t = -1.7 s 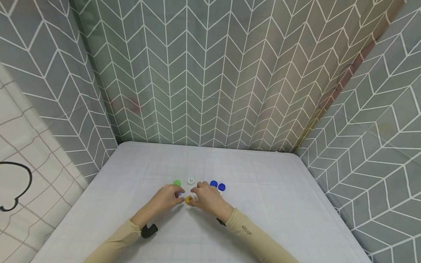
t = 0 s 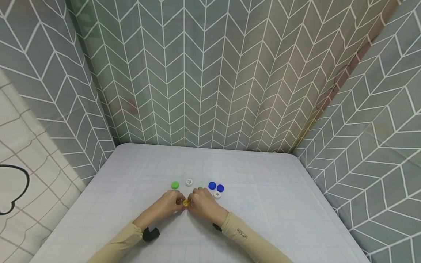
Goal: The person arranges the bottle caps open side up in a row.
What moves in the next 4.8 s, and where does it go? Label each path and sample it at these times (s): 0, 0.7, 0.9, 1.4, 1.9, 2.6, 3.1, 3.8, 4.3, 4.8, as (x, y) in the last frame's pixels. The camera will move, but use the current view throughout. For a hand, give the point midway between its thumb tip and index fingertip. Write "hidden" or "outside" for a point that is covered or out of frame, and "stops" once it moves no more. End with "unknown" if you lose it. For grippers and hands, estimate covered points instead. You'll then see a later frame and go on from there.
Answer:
yellow bottle cap: (186, 202) (186, 200) (186, 199) (186, 198) (185, 199) (184, 201) (183, 201) (180, 204) (178, 211) (177, 222)
left hand: (183, 207) (183, 204) (183, 204) (183, 203) (182, 205) (180, 207) (180, 203) (178, 207) (175, 216) (174, 229)
right hand: (186, 205) (186, 203) (187, 203) (185, 202) (184, 203) (181, 205) (181, 205) (178, 206) (178, 214) (177, 225)

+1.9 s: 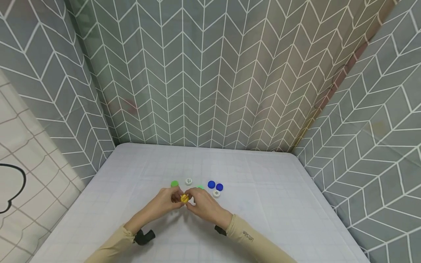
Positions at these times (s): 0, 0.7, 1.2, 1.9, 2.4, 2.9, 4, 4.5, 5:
yellow bottle cap: (185, 198) (183, 200) (183, 200) (180, 203) (177, 210) (177, 221) (176, 227) stops
left hand: (182, 203) (180, 206) (179, 202) (177, 206) (175, 215) (174, 227) (175, 228) (170, 209) (168, 199)
right hand: (183, 202) (181, 204) (180, 204) (177, 205) (177, 212) (177, 224) (177, 224) (177, 205) (176, 200)

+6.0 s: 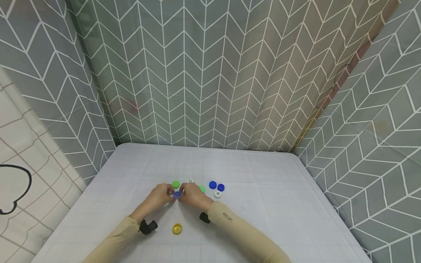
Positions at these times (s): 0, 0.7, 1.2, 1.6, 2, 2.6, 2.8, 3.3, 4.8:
pale blue printed bottle cap: (177, 194) (178, 195) (181, 194) (183, 194) (185, 194) (187, 194) (189, 193) (191, 192) (192, 192)
left hand: (171, 200) (174, 200) (176, 199) (178, 198) (180, 198) (182, 195) (183, 193) (185, 195) (190, 194)
right hand: (177, 197) (177, 199) (179, 199) (181, 198) (184, 199) (186, 196) (187, 195) (189, 194) (190, 193)

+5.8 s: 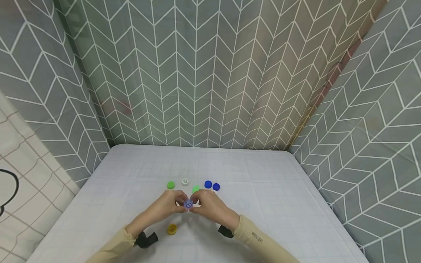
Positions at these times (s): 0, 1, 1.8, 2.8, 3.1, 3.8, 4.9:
pale blue printed bottle cap: (188, 205) (185, 227) stops
plain white bottle cap: hidden hidden hidden (208, 203) (208, 203) (207, 204) (202, 196)
left hand: (186, 209) (182, 232) (188, 223) (203, 207) (203, 207) (203, 208) (200, 200)
right hand: (187, 208) (184, 231) (195, 215) (208, 205) (208, 207) (207, 208) (202, 198)

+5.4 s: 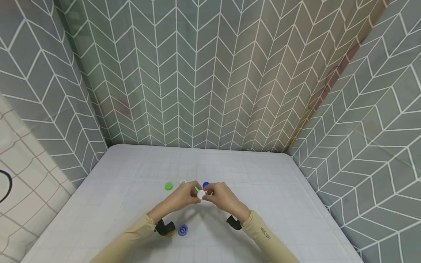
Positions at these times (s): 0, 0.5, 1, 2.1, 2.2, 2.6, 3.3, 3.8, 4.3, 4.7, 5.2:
plain white bottle cap: (201, 194) (202, 191) (201, 189) (199, 187) (199, 188) (200, 190) (199, 197) (197, 210) (195, 221) (196, 228) (195, 228)
left hand: (200, 198) (199, 194) (198, 192) (199, 189) (198, 190) (197, 194) (196, 202) (193, 214) (192, 226) (193, 233) (195, 232)
right hand: (200, 196) (202, 194) (202, 192) (200, 192) (200, 192) (199, 192) (199, 202) (198, 214) (197, 226) (199, 232) (195, 232)

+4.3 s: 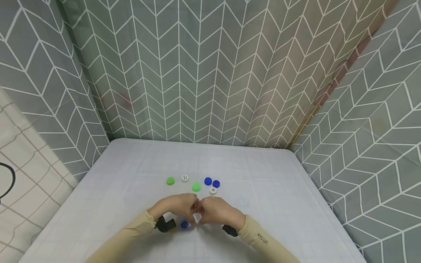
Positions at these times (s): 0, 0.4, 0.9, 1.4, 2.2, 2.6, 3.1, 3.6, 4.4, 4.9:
plain white bottle cap: (197, 217) (198, 224) stops
left hand: (193, 222) (195, 229) (196, 228) (195, 204) (193, 189) (194, 187) (195, 189) (193, 192) (196, 191) (198, 191)
right hand: (198, 222) (200, 228) (197, 228) (198, 201) (199, 188) (199, 186) (198, 188) (196, 191) (198, 191) (200, 190)

